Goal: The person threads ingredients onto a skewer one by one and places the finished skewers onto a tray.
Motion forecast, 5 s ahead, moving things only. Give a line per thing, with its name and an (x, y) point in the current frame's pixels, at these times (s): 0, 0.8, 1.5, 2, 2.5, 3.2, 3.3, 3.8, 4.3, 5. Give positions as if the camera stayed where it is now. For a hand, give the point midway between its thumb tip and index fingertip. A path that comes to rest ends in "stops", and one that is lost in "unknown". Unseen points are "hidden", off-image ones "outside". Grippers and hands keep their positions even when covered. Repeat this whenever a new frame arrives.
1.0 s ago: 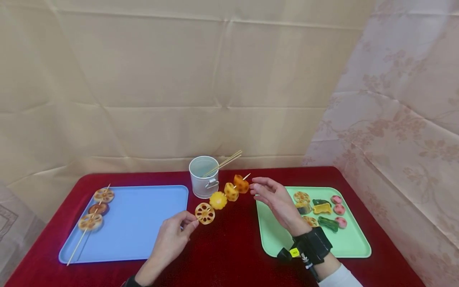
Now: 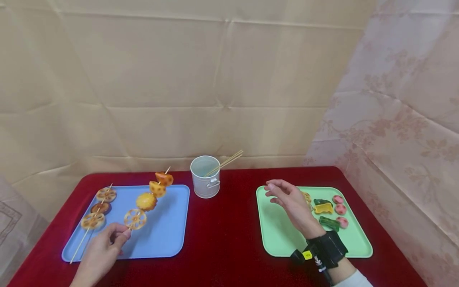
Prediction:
skewer loaded with lotus root and yellow and orange pieces: (146, 202) (110, 214) stops
bamboo skewer: hidden hidden hidden hidden hidden hidden (223, 165) (224, 166) (257, 166) (220, 183)
left hand: (130, 232) (94, 249) (97, 248) (95, 247) (131, 213) (197, 202) (200, 202) (205, 202) (210, 190) (227, 188)
right hand: (269, 185) (265, 185) (265, 186) (264, 187) (266, 188) (247, 163) (244, 160) (247, 155) (289, 163) (266, 197)

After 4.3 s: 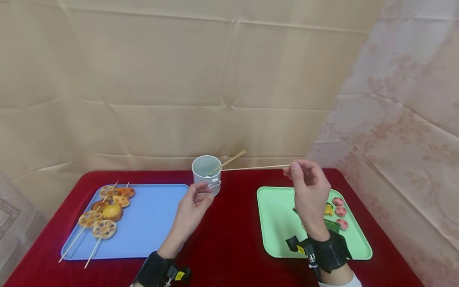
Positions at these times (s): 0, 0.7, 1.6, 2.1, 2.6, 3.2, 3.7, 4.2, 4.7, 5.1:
bamboo skewer: (260, 167) (222, 183) (206, 183) (196, 181) (205, 178) (210, 184) (212, 188) (216, 193) (220, 200) (223, 205)
lotus root slice: (304, 198) (304, 198) (304, 198) (304, 198) (304, 198) (300, 197) (298, 194) (291, 189) (274, 186) (267, 178)
left hand: (211, 190) (229, 188) (219, 187) (204, 193) (204, 200) (206, 203) (207, 204) (210, 208) (211, 212) (213, 216)
right hand: (292, 164) (268, 198) (261, 201) (295, 183) (300, 188) (301, 198) (298, 194) (289, 185) (274, 182) (269, 175)

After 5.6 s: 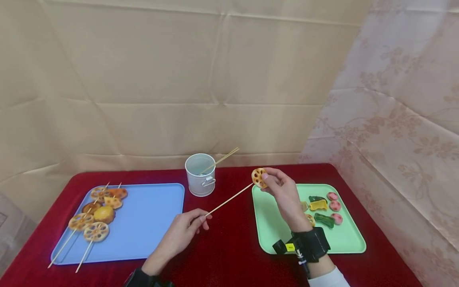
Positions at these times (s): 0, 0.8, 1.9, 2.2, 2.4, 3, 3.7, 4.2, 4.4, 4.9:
bamboo skewer: (220, 206) (224, 204) (226, 203) (228, 202) (228, 202) (229, 203) (229, 203) (229, 201) stops
lotus root slice: (260, 178) (253, 180) (249, 184) (246, 186) (246, 186) (246, 187) (239, 193) (228, 200) (226, 203) (224, 203)
left hand: (209, 218) (209, 217) (214, 215) (217, 214) (217, 214) (222, 214) (221, 213) stops
right hand: (263, 173) (258, 176) (253, 182) (250, 184) (250, 184) (250, 184) (239, 192) (230, 199) (228, 201) (242, 189)

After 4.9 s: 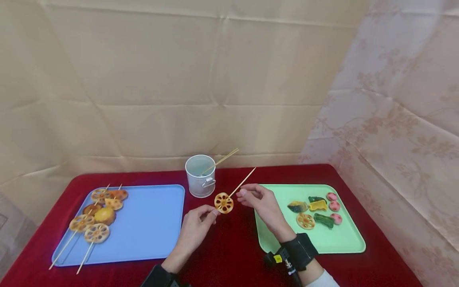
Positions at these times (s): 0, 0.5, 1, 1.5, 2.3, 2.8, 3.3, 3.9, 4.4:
bamboo skewer: (227, 200) (222, 200) (219, 200) (217, 200) (217, 201) (218, 203) (219, 205) (224, 209) (225, 210)
lotus root slice: (224, 203) (219, 202) (216, 204) (214, 204) (214, 205) (215, 206) (217, 209) (221, 212) (222, 214)
green-skinned pumpkin wedge: (298, 206) (298, 206) (298, 206) (295, 206) (296, 187) (284, 185) (266, 183) (260, 179) (258, 179)
left hand: (219, 212) (215, 212) (212, 213) (209, 214) (210, 214) (210, 216) (212, 217) (214, 221) (215, 222)
right hand: (242, 190) (275, 184) (293, 190) (293, 205) (293, 187) (282, 182) (268, 180) (264, 177) (263, 177)

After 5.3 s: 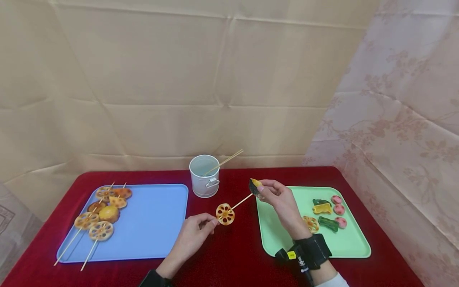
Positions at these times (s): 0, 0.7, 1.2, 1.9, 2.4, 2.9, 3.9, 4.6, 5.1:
bamboo skewer: (229, 210) (230, 211) (230, 211) (228, 209) (221, 206) (216, 204) stops
lotus root slice: (225, 214) (225, 214) (225, 215) (223, 213) (216, 210) (211, 208) stops
green-skinned pumpkin wedge: (255, 187) (241, 200) (238, 203) (235, 203) (228, 199) (222, 197) stops
lotus root slice: (311, 224) (311, 224) (311, 224) (311, 224) (311, 224) (311, 224) (309, 222) (303, 214) (288, 200)
left hand: (219, 222) (219, 222) (219, 222) (216, 221) (210, 219) (205, 217) stops
right hand: (259, 185) (244, 196) (240, 200) (257, 191) (286, 196) (301, 213) (305, 224) (298, 212) (285, 198)

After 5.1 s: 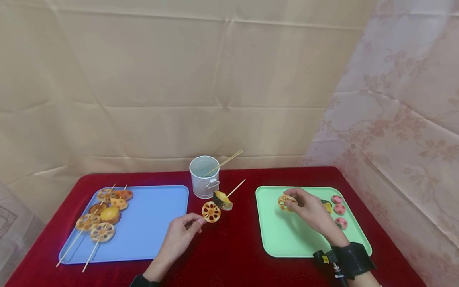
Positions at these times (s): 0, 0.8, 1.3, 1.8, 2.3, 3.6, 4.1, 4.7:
bamboo skewer: (216, 206) (218, 208) (221, 211) (224, 213) stops
lotus root slice: (211, 212) (213, 213) (216, 216) (218, 218) stops
green-skinned pumpkin wedge: (223, 201) (225, 202) (228, 205) (231, 208) stops
lotus root slice: (287, 203) (271, 183) (266, 185) (264, 185) (262, 185) (249, 196) (243, 199) (243, 200)
left hand: (205, 221) (207, 222) (209, 224) (211, 227) stops
right hand: (285, 198) (273, 180) (268, 180) (267, 181) (265, 181) (253, 191) (247, 196) (246, 197)

